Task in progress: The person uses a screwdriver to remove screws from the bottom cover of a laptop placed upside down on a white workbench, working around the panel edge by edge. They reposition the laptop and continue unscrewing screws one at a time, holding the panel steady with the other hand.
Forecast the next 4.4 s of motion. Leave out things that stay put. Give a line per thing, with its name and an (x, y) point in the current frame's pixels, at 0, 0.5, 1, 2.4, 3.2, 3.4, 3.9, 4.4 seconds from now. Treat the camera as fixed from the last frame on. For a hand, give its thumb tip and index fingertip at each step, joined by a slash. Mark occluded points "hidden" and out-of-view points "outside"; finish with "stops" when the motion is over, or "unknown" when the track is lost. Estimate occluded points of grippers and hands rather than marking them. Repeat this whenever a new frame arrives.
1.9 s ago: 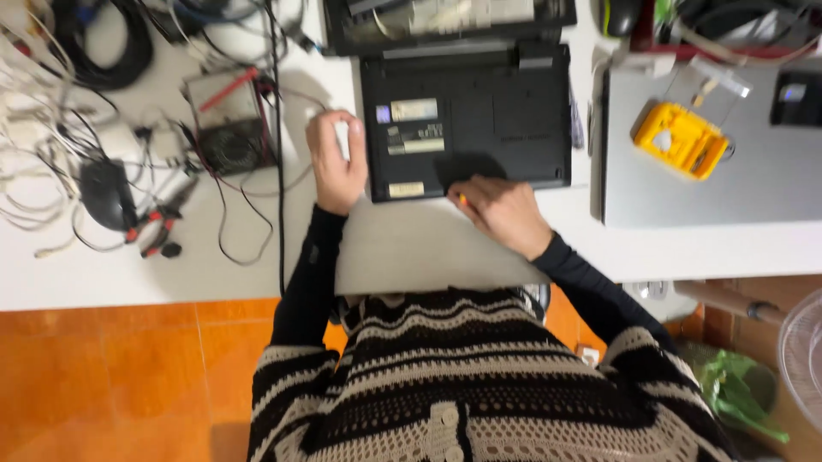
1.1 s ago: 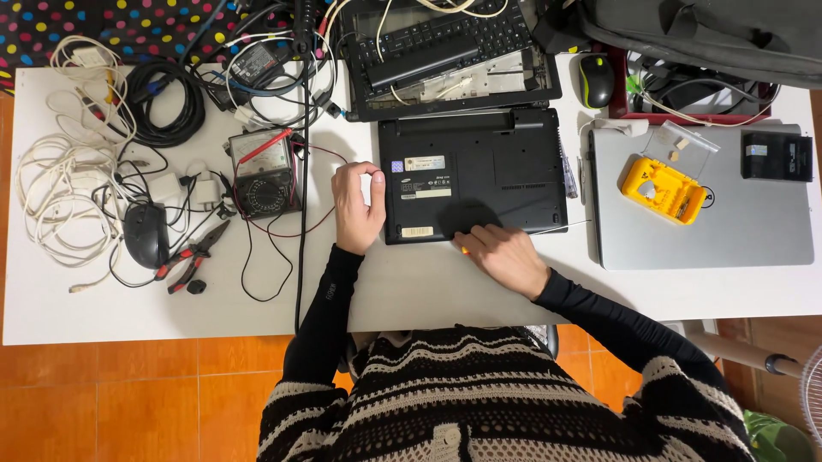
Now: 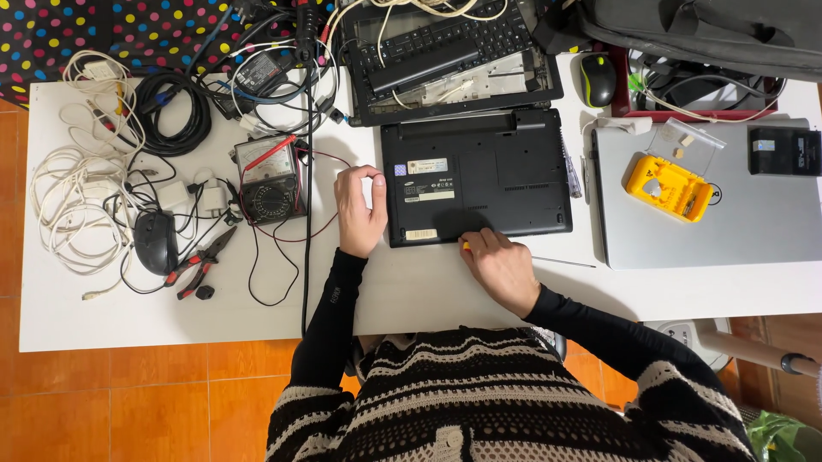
yellow and red screwdriver: (466, 245) (468, 241) (463, 234) (458, 245) (474, 213) (528, 197) (500, 216) (498, 220)
right hand: (466, 249)/(469, 241) (465, 243)/(471, 239) (458, 248)/(460, 235) (462, 249)/(468, 242) (466, 230)/(467, 207) (514, 214)/(511, 189) (501, 222)/(502, 198) (498, 227)/(498, 202)

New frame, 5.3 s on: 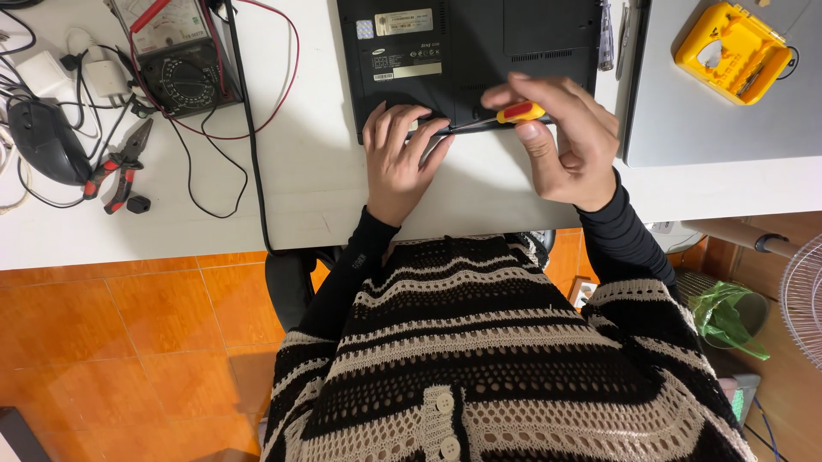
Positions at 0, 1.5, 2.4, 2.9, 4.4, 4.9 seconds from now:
yellow and red screwdriver: (514, 114) (554, 107) (582, 97) (588, 94) (598, 58) (577, 64)
left hand: (451, 138)/(443, 123) (439, 137)/(431, 130) (429, 139)/(440, 118) (439, 129)/(425, 118) (389, 60)/(393, 45) (404, 67)/(391, 38)
right hand: (502, 128)/(509, 85) (561, 111)/(572, 71) (595, 104)/(623, 56) (603, 100)/(637, 51) (628, 58)/(634, 45) (604, 67)/(611, 53)

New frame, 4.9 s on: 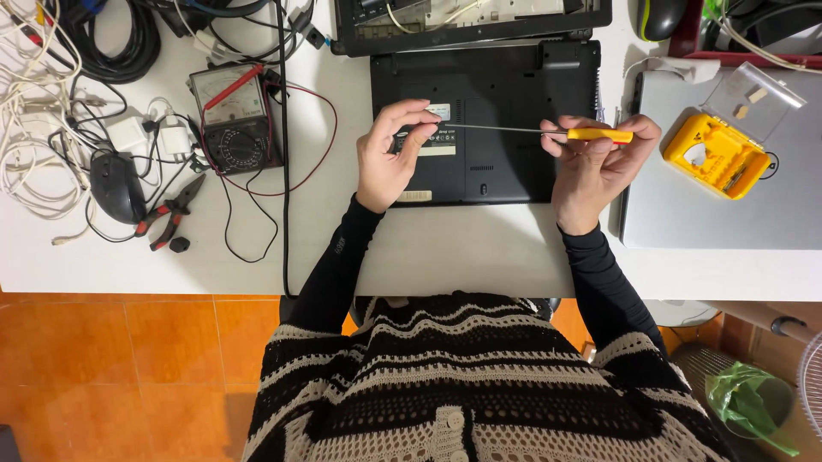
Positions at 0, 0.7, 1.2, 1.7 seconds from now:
yellow and red screwdriver: (583, 133) (583, 132) (583, 141) (468, 126)
left hand: (432, 126)/(423, 102) (431, 126)/(423, 103) (434, 128)/(431, 108) (390, 151)/(379, 134)
right hand: (606, 138)/(613, 127) (608, 137)/(617, 125) (596, 146)/(622, 121) (466, 139)/(489, 97)

